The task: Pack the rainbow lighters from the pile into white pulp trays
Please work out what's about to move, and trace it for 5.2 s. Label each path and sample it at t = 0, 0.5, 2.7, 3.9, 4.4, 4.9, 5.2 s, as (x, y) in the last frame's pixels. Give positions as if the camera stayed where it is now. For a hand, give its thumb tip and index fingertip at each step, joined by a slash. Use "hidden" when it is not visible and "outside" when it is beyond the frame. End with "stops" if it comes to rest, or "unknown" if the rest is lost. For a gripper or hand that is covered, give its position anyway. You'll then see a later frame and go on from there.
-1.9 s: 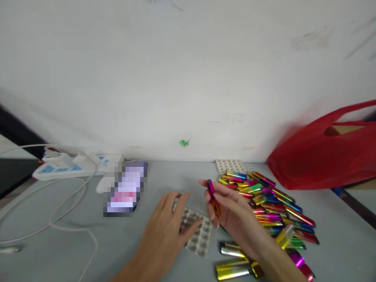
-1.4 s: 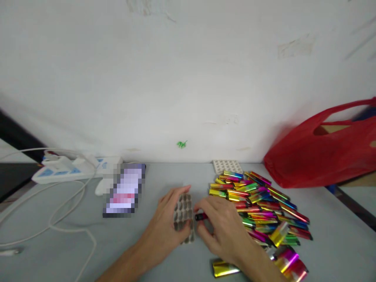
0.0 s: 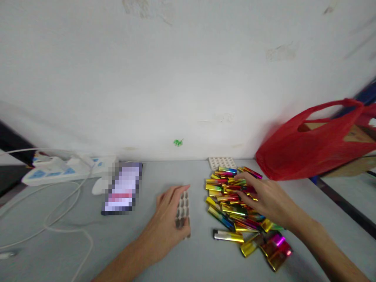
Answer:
magenta and gold lighter: hidden hidden (240, 176) (258, 237) (255, 186) (226, 183) (202, 180)
silver and gold lighter with black tip: (228, 236) (228, 236) (250, 248) hidden hidden hidden hidden
left hand: (180, 218)/(191, 188) (179, 217)/(191, 188) (260, 263)/(238, 196) (223, 213)/(227, 212) (238, 176)/(235, 180) (199, 180)/(202, 178) (183, 189)/(187, 187)
right hand: (241, 191)/(236, 181) (300, 266)/(273, 252) (240, 163)/(235, 177) (267, 233)/(256, 227) (247, 185)/(249, 186) (243, 173)/(236, 161) (194, 180)/(191, 179)

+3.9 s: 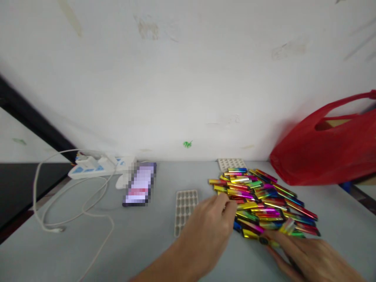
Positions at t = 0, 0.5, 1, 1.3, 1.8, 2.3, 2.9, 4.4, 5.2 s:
white pulp tray: (186, 211) (186, 211) (186, 211) (186, 211) (185, 213) (194, 223) (198, 222) (199, 221) (200, 226)
magenta and gold lighter: (269, 242) (267, 189) (234, 184) (208, 179) (213, 194) (214, 193) (219, 194) (217, 192) (201, 197)
left hand: (230, 213)/(235, 212) (249, 178)/(246, 182) (207, 180)/(210, 178) (192, 188)/(196, 186) (195, 200)/(189, 189) (197, 207)/(197, 201) (201, 217)/(202, 197) (197, 217)/(200, 197) (198, 211)/(198, 196)
right hand: (278, 238)/(267, 231) (258, 188)/(262, 189) (252, 173)/(244, 161) (201, 178)/(198, 178) (211, 178)/(203, 193) (214, 177)/(213, 201) (217, 179)/(223, 206) (217, 176)/(215, 199) (200, 191)/(196, 190)

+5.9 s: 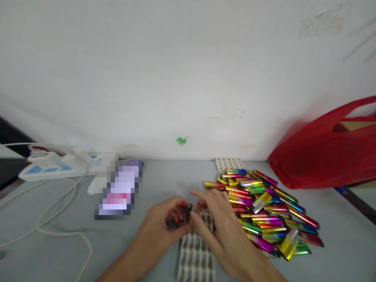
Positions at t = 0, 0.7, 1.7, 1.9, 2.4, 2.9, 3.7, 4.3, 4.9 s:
magenta and gold lighter: hidden hidden (222, 180) (218, 186) (219, 188) (220, 181) (219, 195) (220, 200) (223, 200)
right hand: (198, 213)/(192, 195) (224, 183)/(220, 183) (227, 178)/(227, 178) (221, 180)/(233, 174) (223, 175)/(221, 177) (224, 178)/(222, 174) (216, 192)/(208, 187) (225, 178)/(219, 205) (224, 179)/(218, 207)

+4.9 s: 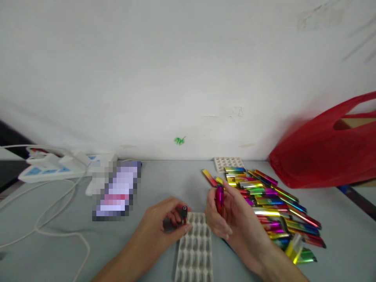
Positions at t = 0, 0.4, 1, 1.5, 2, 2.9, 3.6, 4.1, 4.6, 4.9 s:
magenta and gold lighter: (220, 201) (215, 199) (220, 202) (218, 204) (218, 202) (194, 209) (191, 215) stops
magenta and gold lighter: hidden hidden hidden hidden hidden hidden hidden hidden (224, 191) (211, 192)
left hand: (190, 225)/(189, 217) (190, 225)/(189, 217) (190, 225)/(190, 216) (189, 225)/(190, 215) (189, 226)/(190, 216) (190, 224)/(190, 218) (190, 224)/(188, 223) (191, 224)/(188, 224) (192, 223)/(188, 224) (190, 221)/(183, 225)
right hand: (221, 179)/(215, 208) (219, 181)/(217, 210) (219, 189)/(223, 216) (216, 188)/(221, 217) (217, 187)/(221, 215) (190, 213)/(191, 207) (191, 223)/(186, 209) (230, 205)/(225, 204) (219, 191)/(223, 194) (219, 179)/(224, 187)

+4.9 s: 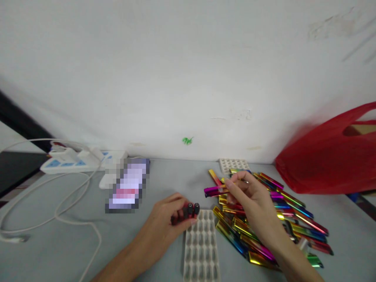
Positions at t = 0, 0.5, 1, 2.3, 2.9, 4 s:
magenta and gold lighter: (217, 190) (221, 194) (225, 203) (228, 201) (225, 200) (202, 209)
right hand: (226, 179)/(230, 187) (224, 188)/(217, 189) (221, 184)/(229, 216) (225, 186)/(232, 215) (226, 181)/(220, 206) (197, 212)/(196, 207)

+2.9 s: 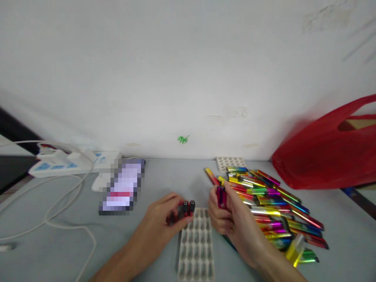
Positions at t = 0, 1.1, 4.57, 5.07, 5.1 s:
magenta and gold lighter: (222, 199) (198, 209) stops
right hand: (222, 180)/(216, 205) (193, 213)/(192, 207) unknown

